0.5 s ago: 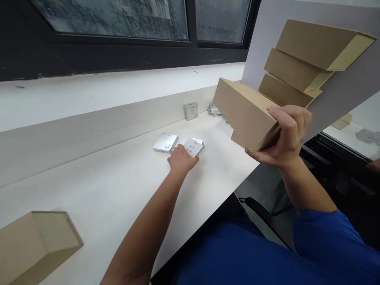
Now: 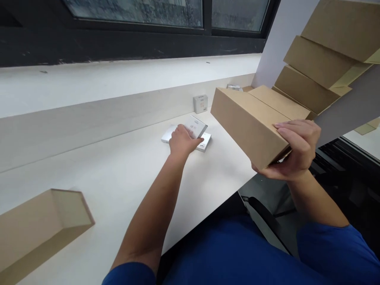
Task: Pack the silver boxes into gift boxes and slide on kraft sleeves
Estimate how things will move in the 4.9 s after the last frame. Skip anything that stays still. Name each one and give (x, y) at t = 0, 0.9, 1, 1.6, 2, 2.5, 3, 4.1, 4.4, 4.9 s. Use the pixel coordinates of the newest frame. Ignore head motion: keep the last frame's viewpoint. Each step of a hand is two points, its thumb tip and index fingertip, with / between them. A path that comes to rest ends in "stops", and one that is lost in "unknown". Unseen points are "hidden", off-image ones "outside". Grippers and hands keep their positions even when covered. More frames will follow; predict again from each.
kraft gift box with hinged lid: (252, 127) (232, 134) (228, 140) (207, 168) (213, 167) (209, 172) (213, 167) (205, 169) stops
small silver box: (195, 127) (174, 175) (159, 187) (156, 196) (155, 204) stops
left hand: (202, 139)/(188, 132) (182, 182)/(165, 179) (170, 192)/(150, 194) (173, 190)/(148, 185) (189, 159)/(178, 166) (180, 164)/(169, 177) (185, 180)/(178, 161) (164, 194)/(160, 189) stops
right hand: (251, 164)/(277, 132) (250, 174)/(259, 157) unknown

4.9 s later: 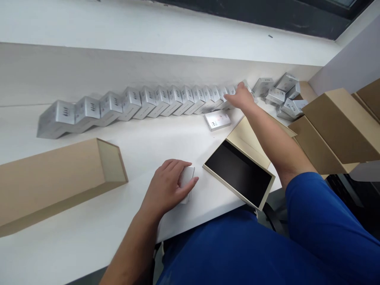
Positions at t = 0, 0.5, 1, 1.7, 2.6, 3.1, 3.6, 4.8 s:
small silver box: (186, 181) (186, 181) (186, 181) (186, 181) (176, 181) (178, 178) (177, 176) (166, 172)
small silver box: (217, 120) (217, 120) (217, 120) (211, 126) (229, 125) (234, 177) hidden hidden
small silver box: (233, 93) (228, 104) (223, 115) (214, 122) (233, 113) (238, 173) (250, 190) (253, 184)
left hand: (196, 176)/(191, 169) (195, 176)/(190, 168) (194, 176)/(189, 168) (191, 173)/(185, 165) (180, 198)/(174, 165) (184, 190)/(178, 166) (184, 189)/(178, 166) (179, 183)/(167, 162)

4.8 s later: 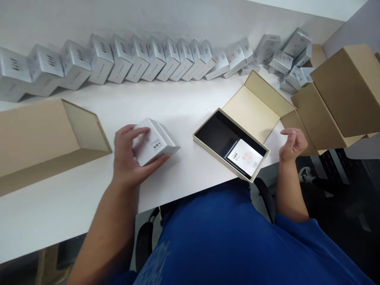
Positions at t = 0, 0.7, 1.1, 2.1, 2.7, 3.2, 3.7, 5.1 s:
kraft gift box with hinged lid: (237, 135) (237, 135) (237, 135) (237, 135) (237, 135) (235, 134) (229, 137) (223, 147)
small silver box: (150, 142) (224, 127) (221, 130) (217, 133) (218, 134) (204, 140) stops
left hand: (166, 155)/(149, 130) (229, 143)/(224, 119) (228, 143)/(222, 120) (226, 142)/(221, 134) (229, 141)/(226, 130) (232, 139)/(225, 126) (225, 131)/(214, 130) (163, 165)/(163, 148)
right hand: (294, 132)/(280, 135) (277, 131)/(276, 129) (275, 132)/(276, 128) (271, 130)/(273, 127) (272, 130)/(274, 126) (266, 129)/(278, 120) (265, 125)/(277, 114) (302, 165)/(301, 161)

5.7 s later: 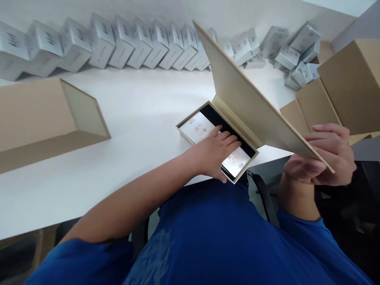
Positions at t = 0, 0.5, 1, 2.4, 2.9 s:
kraft gift box with hinged lid: (227, 133) (222, 140) (217, 147) (183, 156) (190, 145)
left hand: (226, 182)/(240, 146) (216, 173)/(223, 131) (147, 148)/(136, 118) (176, 210)/(57, 150) (168, 163)/(150, 155)

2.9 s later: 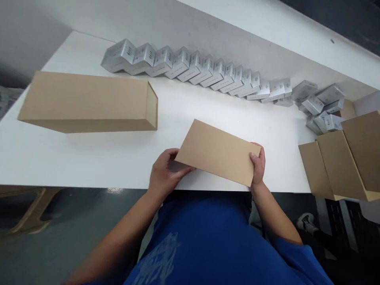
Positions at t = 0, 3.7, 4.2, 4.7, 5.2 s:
kraft gift box with hinged lid: (218, 154) (100, 76) stops
kraft gift box with hinged lid: (364, 150) hidden (376, 141) (369, 129) (359, 124)
left hand: (197, 164)/(183, 152) (226, 165)/(239, 155) (225, 166)/(238, 157) (223, 166)/(234, 160) (222, 163)/(234, 153)

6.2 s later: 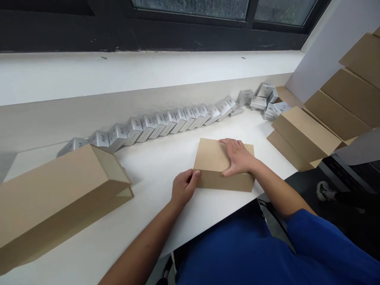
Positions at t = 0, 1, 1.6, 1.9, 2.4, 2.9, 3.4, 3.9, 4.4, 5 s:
pair of small silver boxes: (164, 123) (164, 123) (164, 123) (177, 115) (184, 110) (196, 142) (201, 171) (207, 171) (217, 173) (229, 169)
left hand: (199, 172)/(192, 182) (173, 133)/(167, 121) (189, 124)/(175, 107) (187, 128)/(176, 107) (186, 127)/(178, 108) (197, 164)/(175, 124) (188, 193)/(180, 153) (208, 188)/(187, 156) (219, 198)/(202, 157) (224, 191)/(213, 158)
right hand: (221, 175)/(216, 143) (254, 143)/(248, 144) (248, 146)/(248, 145) (248, 147)/(247, 145) (247, 147)/(247, 145) (253, 151)/(251, 138) (222, 187)/(215, 157) (229, 175)/(222, 148) (221, 167)/(223, 152) (233, 168)/(233, 159)

